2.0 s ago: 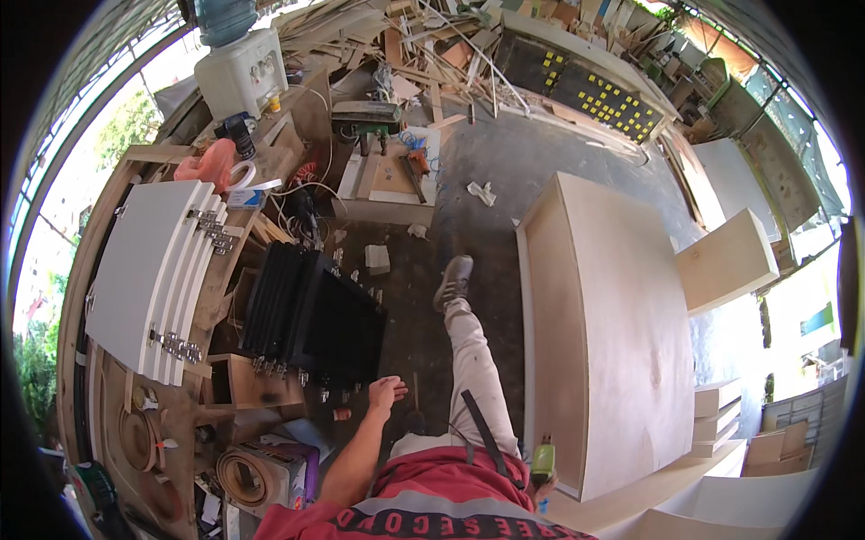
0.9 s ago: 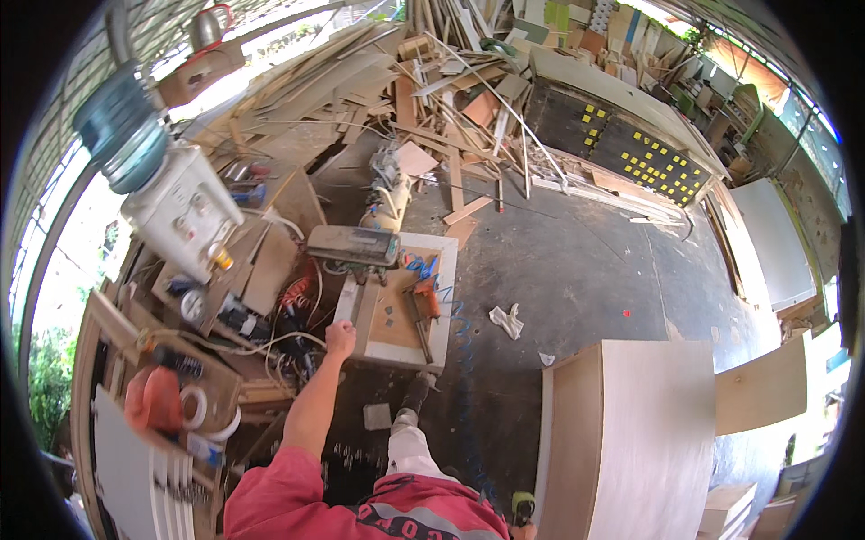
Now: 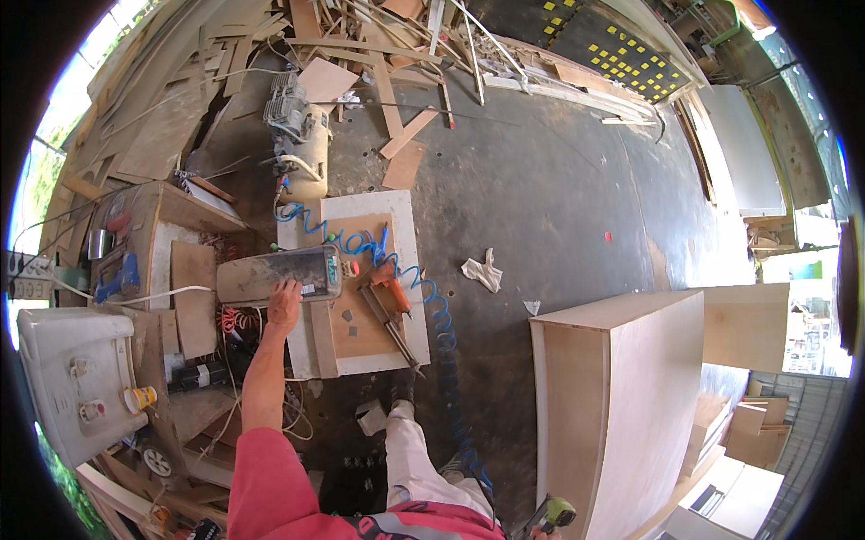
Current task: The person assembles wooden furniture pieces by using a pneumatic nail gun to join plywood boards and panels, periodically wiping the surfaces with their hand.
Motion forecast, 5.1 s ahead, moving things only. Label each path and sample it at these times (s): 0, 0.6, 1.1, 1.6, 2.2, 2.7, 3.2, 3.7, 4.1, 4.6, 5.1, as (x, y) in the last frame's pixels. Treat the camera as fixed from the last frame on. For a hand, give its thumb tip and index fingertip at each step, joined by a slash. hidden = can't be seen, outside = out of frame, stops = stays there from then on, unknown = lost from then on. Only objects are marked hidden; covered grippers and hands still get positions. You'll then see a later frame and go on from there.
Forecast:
green pneumatic nail gun: (553, 516) (623, 512) outside outside outside outside outside outside stops
strip of nails: hidden (538, 357) outside outside hidden hidden hidden hidden hidden hidden hidden
left hand: (298, 298)/(298, 289) (541, 367)/(539, 356) outside outside outside outside outside/(621, 537) outside outside outside outside
right hand: (531, 520)/(538, 519) (618, 511)/(616, 509) outside outside outside outside outside outside outside outside outside

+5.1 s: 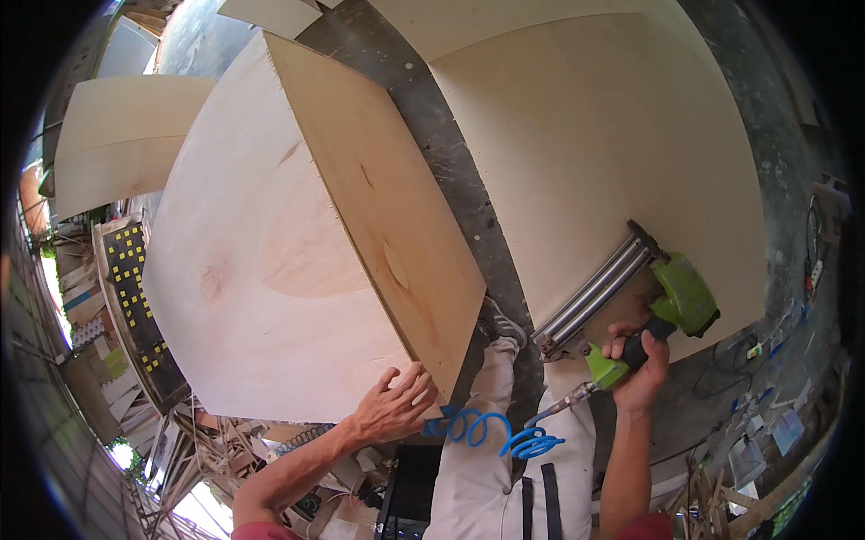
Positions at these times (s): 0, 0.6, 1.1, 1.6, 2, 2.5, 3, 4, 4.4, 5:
green pneumatic nail gun: (646, 310) (605, 285) (369, 136) (346, 134) (344, 137) (358, 144) (374, 163) (407, 201) (411, 199) (438, 244)
left hand: (420, 416)/(429, 392) (441, 406)/(451, 381) (460, 400)/(474, 375) (468, 399)/(478, 380) (473, 401)/(486, 377) stops
right hand: (650, 329)/(640, 300) (589, 315)/(579, 290) (377, 167)/(391, 170) (356, 155)/(373, 157) (357, 160)/(375, 161) (369, 167)/(386, 169) (383, 187)/(400, 185) (413, 230)/(424, 227) (419, 233)/(431, 230) (444, 280)/(458, 286)

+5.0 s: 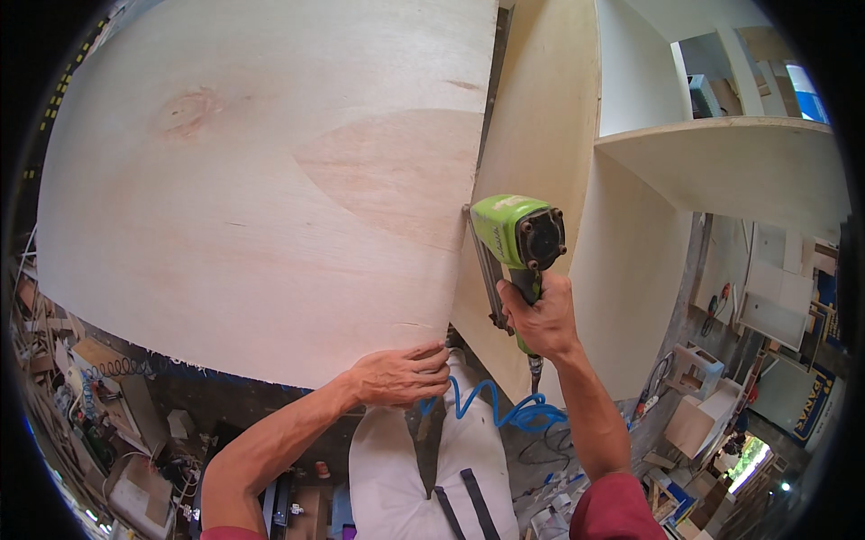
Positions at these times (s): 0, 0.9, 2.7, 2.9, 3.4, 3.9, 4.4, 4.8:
green pneumatic nail gun: (515, 252) (505, 285) (476, 383) (478, 393) (458, 415) (458, 425) (446, 439) (452, 439)
left hand: (406, 397)/(444, 380) (405, 399)/(445, 379) (412, 394)/(444, 380) (412, 392)/(440, 381) (396, 404)/(410, 388) (396, 403)/(410, 388) (389, 401)/(409, 383) (395, 393)/(413, 377)
right hand: (502, 281)/(508, 292) (491, 321)/(495, 334) (464, 423)/(466, 406) (463, 432)/(464, 413) (456, 450)/(453, 440) (449, 458)/(451, 444) (447, 475)/(452, 434) (444, 475)/(448, 450)

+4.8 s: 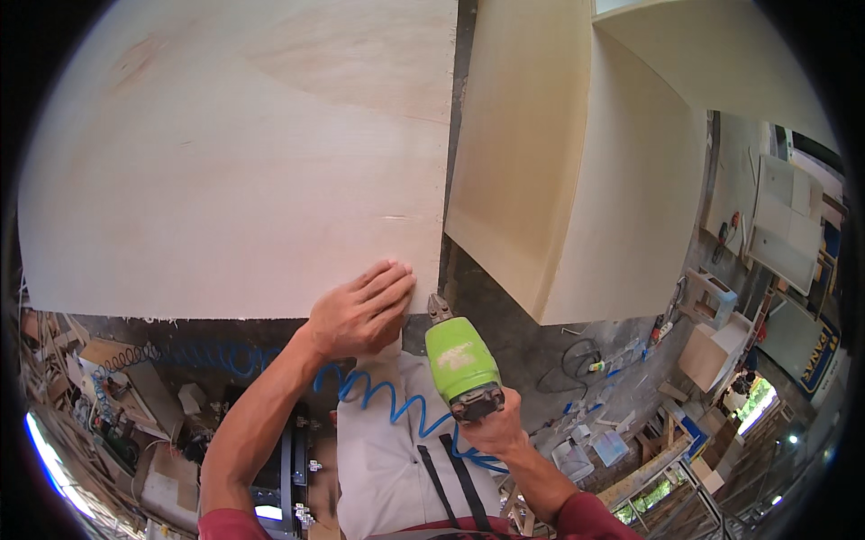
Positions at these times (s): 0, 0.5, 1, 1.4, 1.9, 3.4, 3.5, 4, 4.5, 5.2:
green pneumatic nail gun: (462, 364) (459, 347) (480, 372) (460, 386) (332, 400) hidden hidden hidden (44, 207) hidden
left hand: (391, 315)/(409, 292) (388, 292)/(413, 264) (376, 284)/(387, 253) (152, 272)/(159, 269) (185, 240)/(187, 244) (88, 420)/(93, 416) (80, 415)/(84, 412) (33, 328)/(37, 325) unknown
right hand: (456, 409)/(458, 378) (448, 381)/(453, 373) (456, 384)/(461, 379) (456, 387)/(462, 381) (335, 387)/(334, 388) unknown

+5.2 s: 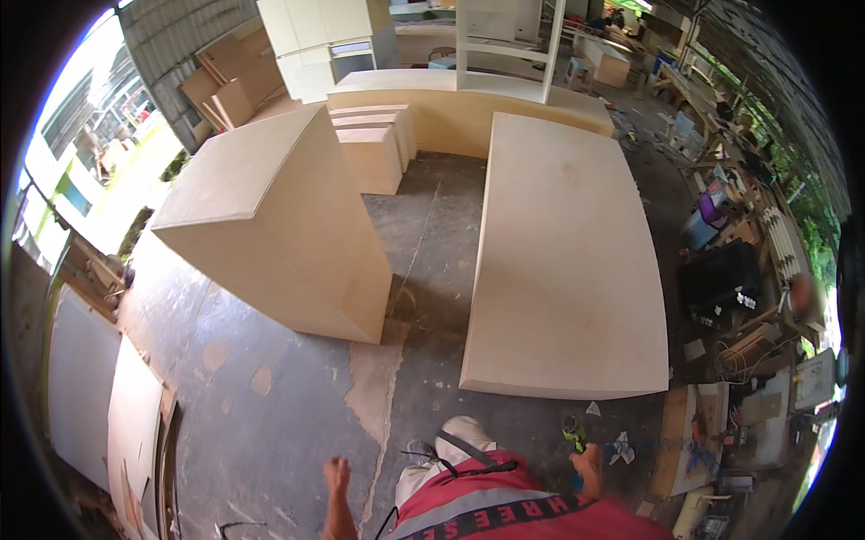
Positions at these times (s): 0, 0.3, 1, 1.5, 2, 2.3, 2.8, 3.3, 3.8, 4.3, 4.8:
green pneumatic nail gun: (574, 436) (603, 428) (603, 215) (552, 216) (545, 202) (545, 202) (545, 202) (545, 202) (545, 202) (545, 202) (560, 236)
left hand: (343, 458)/(345, 462) (368, 307)/(370, 310) (457, 238)/(455, 244) (500, 208)/(490, 208) (490, 184)/(482, 180) (491, 175)/(483, 170) (487, 176)/(480, 168) (497, 177)/(482, 168) (506, 184)/(490, 176) stops
right hand: (571, 457)/(583, 451) (589, 451)/(603, 450) (593, 242)/(608, 232) (541, 246)/(554, 241) (521, 309)/(531, 317) (424, 455)/(448, 468) (448, 428)/(455, 450) (452, 428)/(457, 445) (552, 193)/(562, 193) (495, 167)/(500, 158) (549, 241)/(562, 235)

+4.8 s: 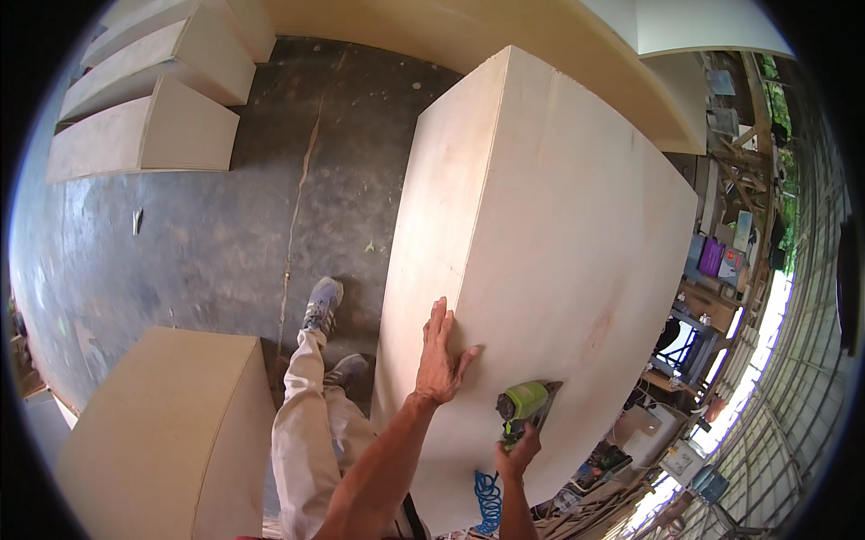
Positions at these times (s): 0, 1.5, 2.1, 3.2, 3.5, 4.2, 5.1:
green pneumatic nail gun: (524, 409) (571, 83) (571, 84) (567, 129) (563, 151) (562, 163) (553, 223)
right hand: (505, 434)/(526, 424) (570, 91)/(570, 91) (570, 93)/(564, 87) (565, 150)/(558, 136) (562, 178)/(555, 159) (559, 193)/(553, 171) (549, 259)/(544, 233)

